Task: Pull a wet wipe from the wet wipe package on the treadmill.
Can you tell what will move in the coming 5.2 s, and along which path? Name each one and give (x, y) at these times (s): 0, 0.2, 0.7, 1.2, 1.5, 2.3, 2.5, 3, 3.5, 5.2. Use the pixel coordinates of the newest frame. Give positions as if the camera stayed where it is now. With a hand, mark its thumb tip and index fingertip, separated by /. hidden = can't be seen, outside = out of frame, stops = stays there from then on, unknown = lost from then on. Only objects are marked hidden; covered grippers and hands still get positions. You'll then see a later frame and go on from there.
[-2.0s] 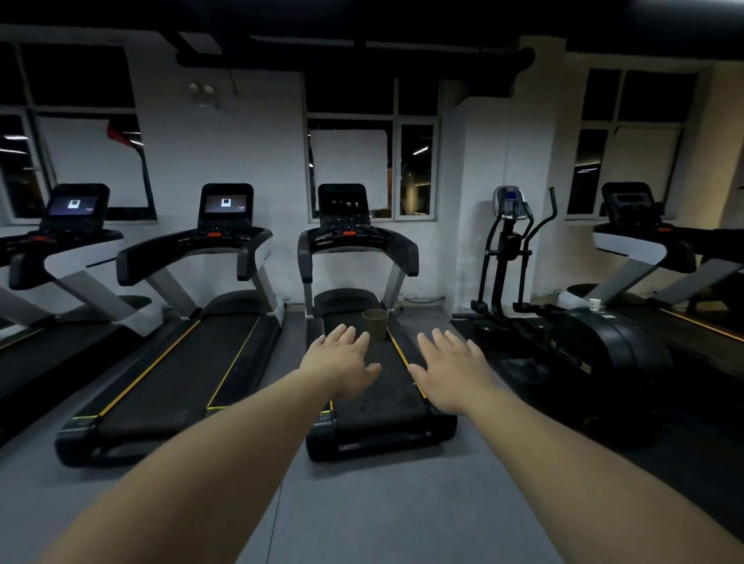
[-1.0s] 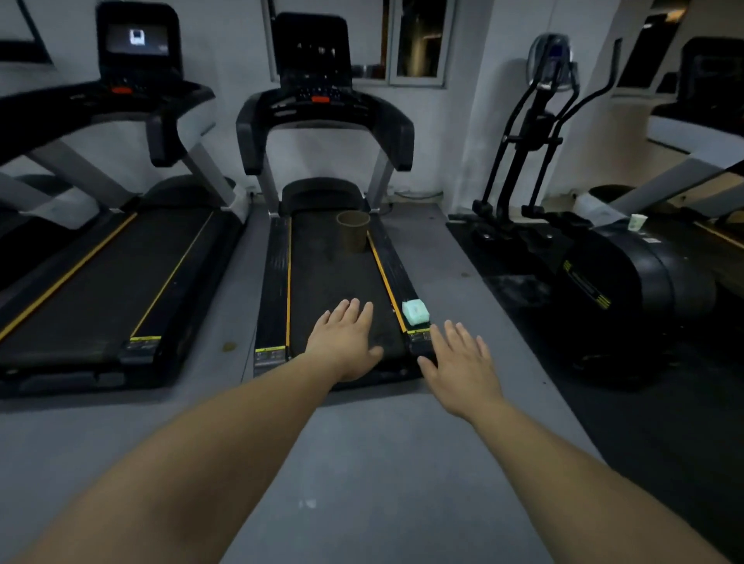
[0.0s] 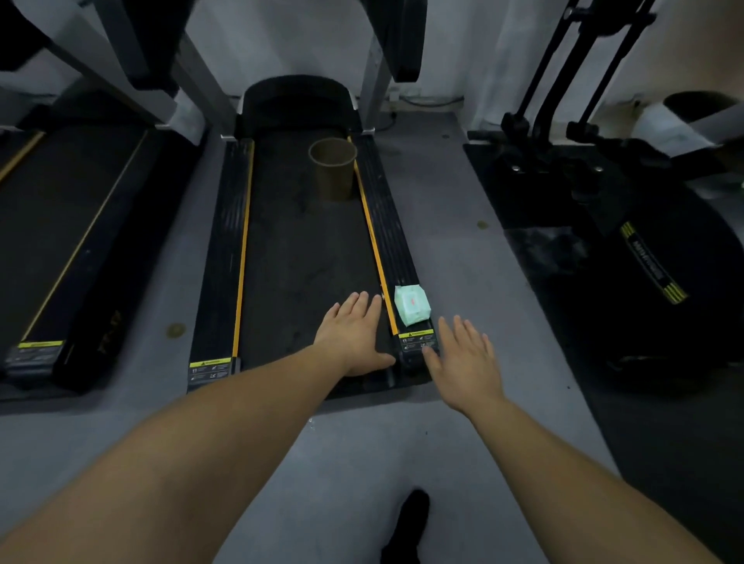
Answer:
left hand: (396, 354)/(376, 289) (409, 325)/(388, 271) (402, 282)/(387, 247) (404, 297)/(393, 268) (405, 304)/(394, 279) (411, 312)/(401, 287) stops
right hand: (428, 343)/(445, 314) (431, 314)/(443, 294) (413, 281)/(424, 273) (409, 289)/(421, 294) (407, 302)/(417, 296) (408, 295)/(414, 301) (428, 299)/(433, 295) (407, 299)/(412, 300) (406, 303)/(412, 302) unknown

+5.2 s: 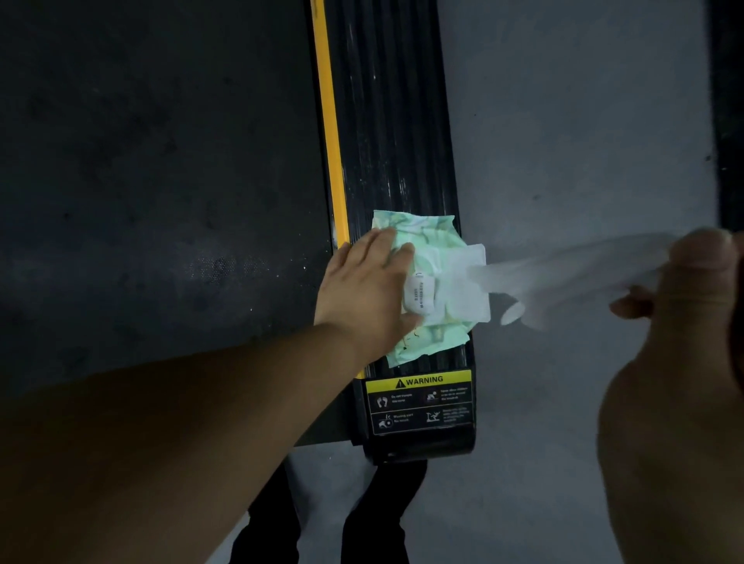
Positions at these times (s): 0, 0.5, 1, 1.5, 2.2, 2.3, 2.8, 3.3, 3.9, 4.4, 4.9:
green wet wipe package with flip lid: hidden hidden (414, 272) (422, 286) (427, 250) stops
white wet wipe: hidden hidden hidden (330, 304) (374, 298) (373, 297) (398, 298) (395, 291) (385, 321) (441, 313) (411, 326)

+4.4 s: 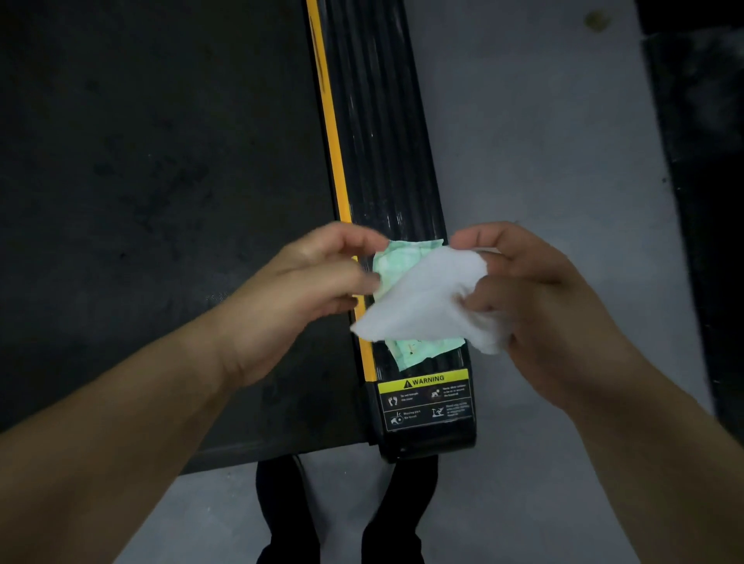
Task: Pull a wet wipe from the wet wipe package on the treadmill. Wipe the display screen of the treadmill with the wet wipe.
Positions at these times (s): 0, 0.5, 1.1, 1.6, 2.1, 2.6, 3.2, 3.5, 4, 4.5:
white wet wipe: (432, 300) (413, 316) (432, 293) hidden hidden hidden hidden hidden hidden hidden
left hand: (373, 285)/(396, 257) (388, 284)/(393, 285) (411, 315)/(425, 264) unknown
right hand: (469, 303)/(446, 254) (445, 296)/(448, 254) (448, 305)/(451, 255) unknown

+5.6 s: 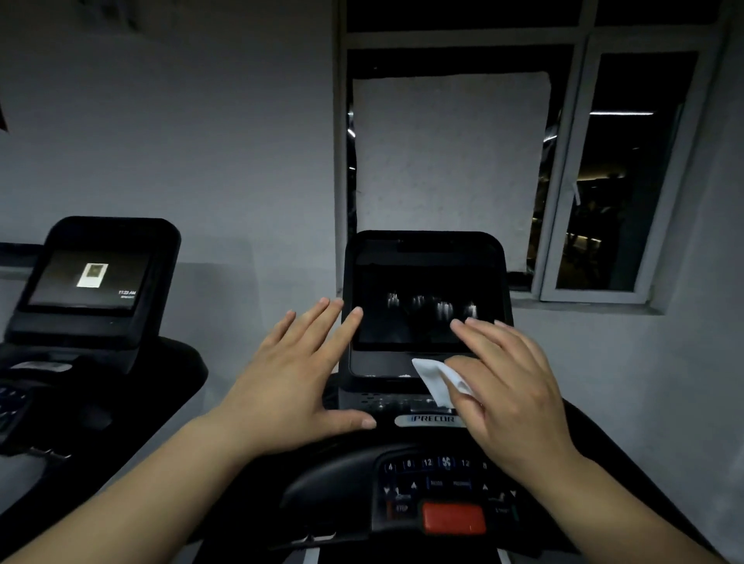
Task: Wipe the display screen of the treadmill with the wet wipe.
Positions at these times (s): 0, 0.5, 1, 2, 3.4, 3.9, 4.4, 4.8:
white wet wipe: (439, 379) (420, 320) (386, 301) (365, 280) (370, 304) (371, 326) (382, 274) (379, 322)
left hand: (379, 421)/(357, 300) (385, 330)/(368, 262) (356, 305)/(349, 260) (355, 321)/(352, 280) stops
right hand: (456, 369)/(450, 363) (428, 308)/(427, 311) (390, 294)/(391, 294) (366, 294)/(366, 284) (376, 313)/(370, 308) (379, 338)/(372, 327) (386, 285)/(382, 278) (387, 333)/(379, 323)

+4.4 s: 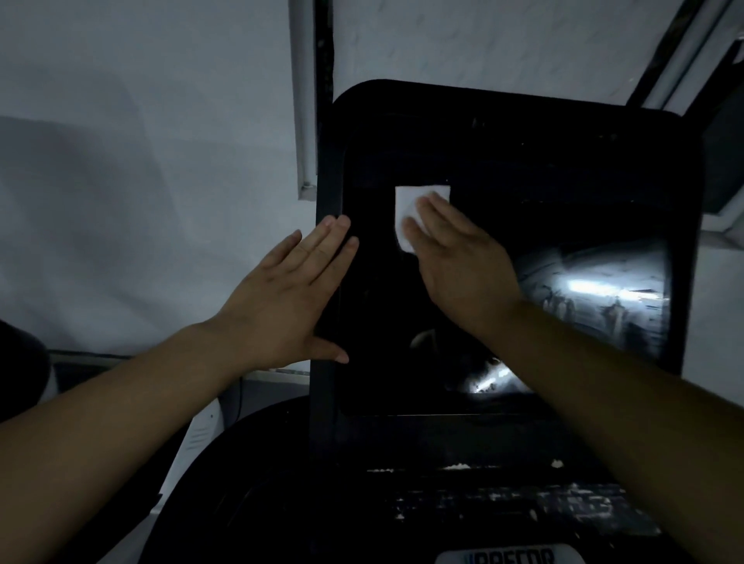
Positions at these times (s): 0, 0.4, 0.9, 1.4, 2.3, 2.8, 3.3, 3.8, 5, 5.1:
white wet wipe: (420, 214) (406, 340) (441, 294) (454, 244) (471, 326) (465, 325) (464, 317) (485, 314) (552, 261) (559, 284)
left hand: (352, 355)/(348, 235) (350, 357)/(351, 240) (423, 345)/(411, 235) (423, 354)/(421, 240) (449, 376)/(449, 316) (451, 407)/(462, 328) (455, 406)/(464, 325) (466, 395)/(481, 322) (546, 351)/(545, 268) (550, 376)/(553, 292)
right hand: (428, 248)/(417, 222) (425, 370)/(407, 343) (452, 321)/(437, 297) (452, 278)/(447, 247) (499, 452)/(497, 420) (495, 454)/(501, 417) (490, 404)/(501, 365) stops

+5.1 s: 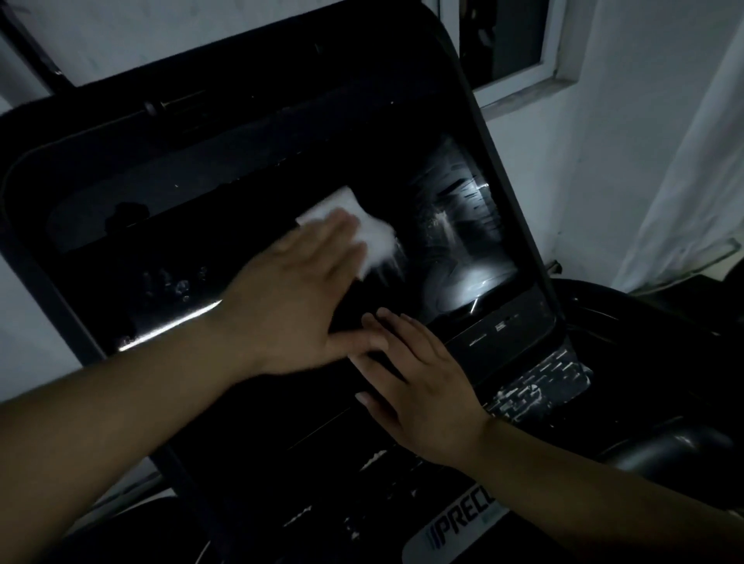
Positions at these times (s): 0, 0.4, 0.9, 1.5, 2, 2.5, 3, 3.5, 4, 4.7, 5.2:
white wet wipe: (349, 230) (385, 263) (391, 273) (399, 279) (396, 261) (421, 306) (387, 176) (411, 193) (451, 269) (467, 294) (416, 122)
left hand: (380, 334)/(360, 238) (404, 364)/(388, 269) (406, 374)/(393, 278) (412, 349)/(404, 282) (358, 328)/(353, 282) (326, 331)/(331, 273) (327, 339)/(336, 277) (368, 323)/(367, 253) stops
right hand: (362, 382)/(357, 340) (359, 382)/(359, 341) (360, 384)/(359, 344) (420, 320)/(413, 283) (399, 305)/(399, 267) (424, 363)/(423, 320) (382, 231)/(394, 190) (395, 252)/(414, 204) (438, 330)/(449, 280) (449, 360)/(460, 310) (399, 189)/(419, 147)

